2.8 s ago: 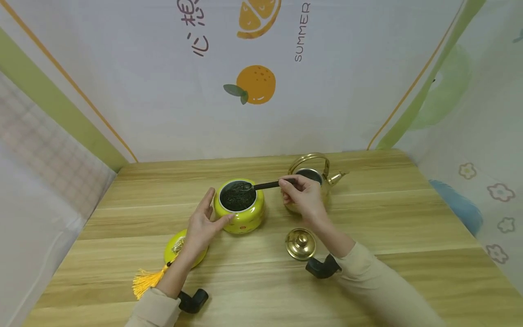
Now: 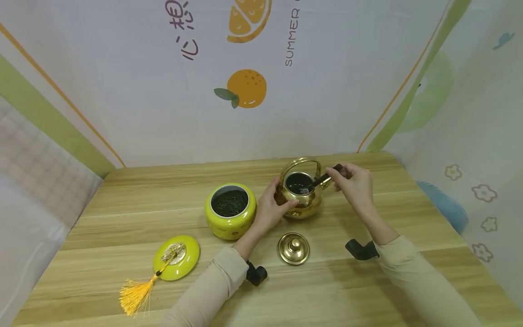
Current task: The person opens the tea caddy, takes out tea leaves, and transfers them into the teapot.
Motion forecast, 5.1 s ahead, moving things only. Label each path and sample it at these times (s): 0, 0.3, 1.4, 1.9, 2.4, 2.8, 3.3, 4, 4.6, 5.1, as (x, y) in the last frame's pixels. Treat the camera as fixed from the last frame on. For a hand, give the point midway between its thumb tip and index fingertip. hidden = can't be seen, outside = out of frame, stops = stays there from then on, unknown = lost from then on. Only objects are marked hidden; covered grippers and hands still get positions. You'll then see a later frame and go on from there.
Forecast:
dark wooden tea scoop: (321, 179) (320, 179) (372, 193) (367, 199) (361, 204) (356, 208) (356, 209) stops
right hand: (325, 171) (325, 171) (383, 190) (373, 198) (370, 210) (364, 219) (363, 222) (361, 212) (313, 224) (296, 240)

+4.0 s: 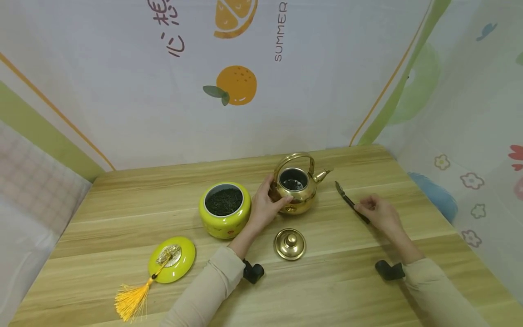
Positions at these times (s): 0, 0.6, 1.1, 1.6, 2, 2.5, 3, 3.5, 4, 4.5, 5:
gold teapot lid: (290, 243) (290, 243) (290, 243) (290, 244) (291, 242) (303, 213) (299, 184) (295, 180) stops
right hand: (354, 206) (307, 220) (291, 237) (287, 243) (288, 242) (303, 210) (300, 179) (295, 173) (292, 174) stops

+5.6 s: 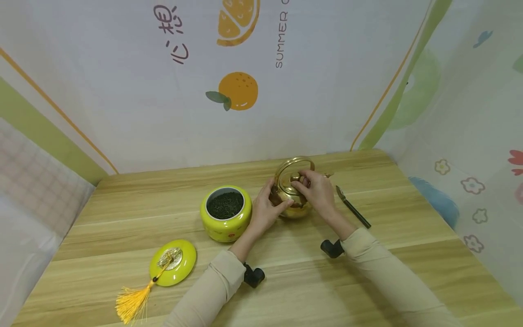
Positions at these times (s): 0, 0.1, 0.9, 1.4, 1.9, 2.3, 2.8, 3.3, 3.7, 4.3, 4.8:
yellow tea caddy lid with tassel: (173, 263) (173, 263) (173, 263) (173, 263) (173, 263) (173, 263) (173, 263) (173, 261) (173, 261) (175, 256) (186, 226)
right hand: (291, 179) (291, 179) (293, 180) (262, 195) (244, 204) (239, 205) (238, 206) unknown

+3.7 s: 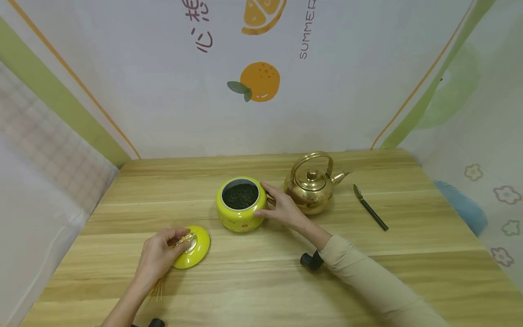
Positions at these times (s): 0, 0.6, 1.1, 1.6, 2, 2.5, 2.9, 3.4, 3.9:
yellow tea caddy lid with tassel: (189, 246) (191, 242) (202, 214) (231, 192) (240, 189) (242, 191) stops
left hand: (185, 239) (186, 235) (194, 208) (223, 184) (235, 181) (238, 184) stops

